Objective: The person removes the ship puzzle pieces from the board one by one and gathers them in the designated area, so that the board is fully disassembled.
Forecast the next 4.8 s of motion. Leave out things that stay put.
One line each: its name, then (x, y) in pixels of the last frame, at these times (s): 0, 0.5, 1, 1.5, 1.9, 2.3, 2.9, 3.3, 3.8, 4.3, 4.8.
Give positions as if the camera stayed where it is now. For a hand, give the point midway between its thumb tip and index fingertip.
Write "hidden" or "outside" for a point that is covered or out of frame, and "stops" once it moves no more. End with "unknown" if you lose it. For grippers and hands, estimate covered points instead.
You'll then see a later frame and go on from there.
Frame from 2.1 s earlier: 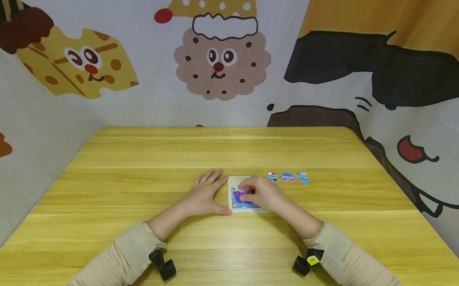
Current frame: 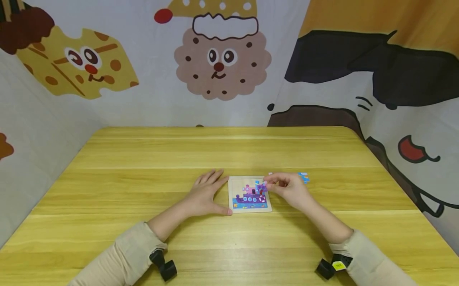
blue and purple ship bow puzzle piece: (261, 188) (273, 187) (278, 189) stops
right hand: (267, 185) (278, 186) (283, 188) (282, 189) (281, 189) (280, 186) (266, 188) (258, 191) (250, 193) stops

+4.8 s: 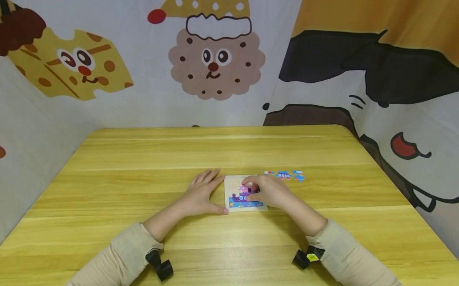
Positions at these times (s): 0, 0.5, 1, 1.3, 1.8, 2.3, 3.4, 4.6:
pink ship cabin puzzle piece: (245, 191) (244, 190) (245, 189) (245, 189) (246, 189) (257, 184) (289, 185) (287, 188)
right hand: (246, 194) (246, 193) (247, 192) (247, 190) (248, 187) (259, 182) (292, 183) (290, 186)

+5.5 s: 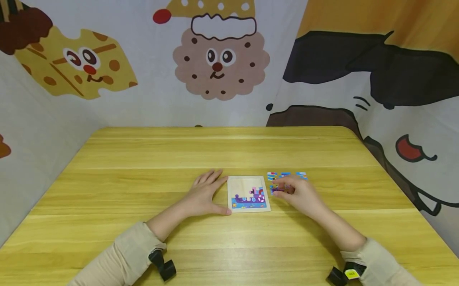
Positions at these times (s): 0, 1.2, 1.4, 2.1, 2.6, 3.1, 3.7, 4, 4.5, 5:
pink and blue ship stern puzzle piece: (257, 191) (257, 191) (257, 191) (257, 191) (257, 190) (258, 191) (257, 190) (262, 188) (279, 186) (297, 187)
right hand: (274, 189) (261, 195) (261, 196) (262, 195) (263, 194) (262, 194) (262, 191) (268, 188) (285, 185) (302, 185)

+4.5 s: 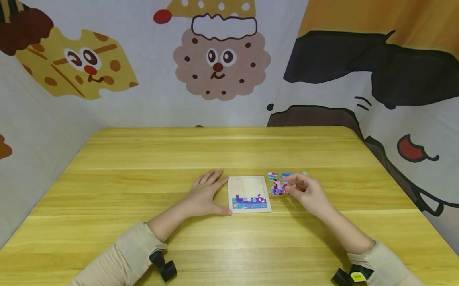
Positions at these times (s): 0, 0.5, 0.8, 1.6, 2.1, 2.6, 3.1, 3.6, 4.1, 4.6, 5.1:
pink and blue ship stern puzzle piece: (280, 187) (298, 187) (307, 187) stops
right hand: (286, 186) (304, 185) (312, 185) (312, 186) (311, 189) (313, 183) (294, 185) (271, 190) (251, 196) (242, 202) (240, 204)

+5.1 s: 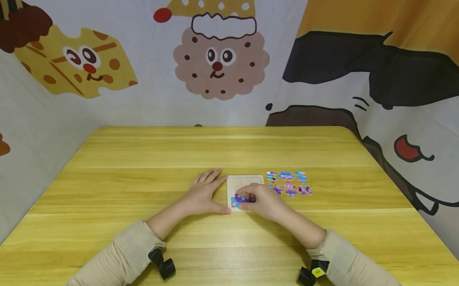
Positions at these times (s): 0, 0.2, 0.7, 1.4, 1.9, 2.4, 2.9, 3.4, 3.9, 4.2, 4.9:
blue sea corner puzzle piece with orange spot: (236, 202) (236, 202) (236, 202) (236, 201) (240, 198) (258, 198) (276, 202) (279, 204) (278, 204) (279, 204) hidden
right hand: (239, 203) (238, 202) (238, 202) (238, 200) (242, 196) (261, 197) (278, 200) (281, 204) (280, 204) (279, 205) (264, 200)

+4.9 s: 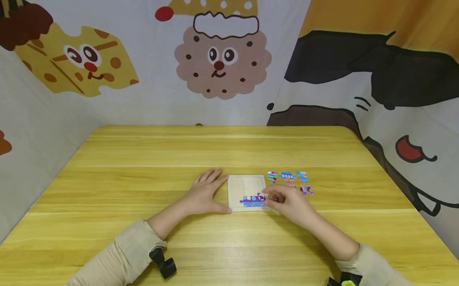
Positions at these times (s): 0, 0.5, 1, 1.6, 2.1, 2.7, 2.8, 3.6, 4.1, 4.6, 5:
purple hull puzzle piece with portholes: (249, 202) (249, 202) (249, 201) (249, 202) (249, 202) (249, 202) (250, 202) (268, 198) (285, 199) (297, 203) (296, 204)
right hand: (265, 200) (256, 202) (254, 203) (254, 203) (255, 204) (255, 204) (255, 204) (276, 198) (292, 199) (302, 201) (303, 202)

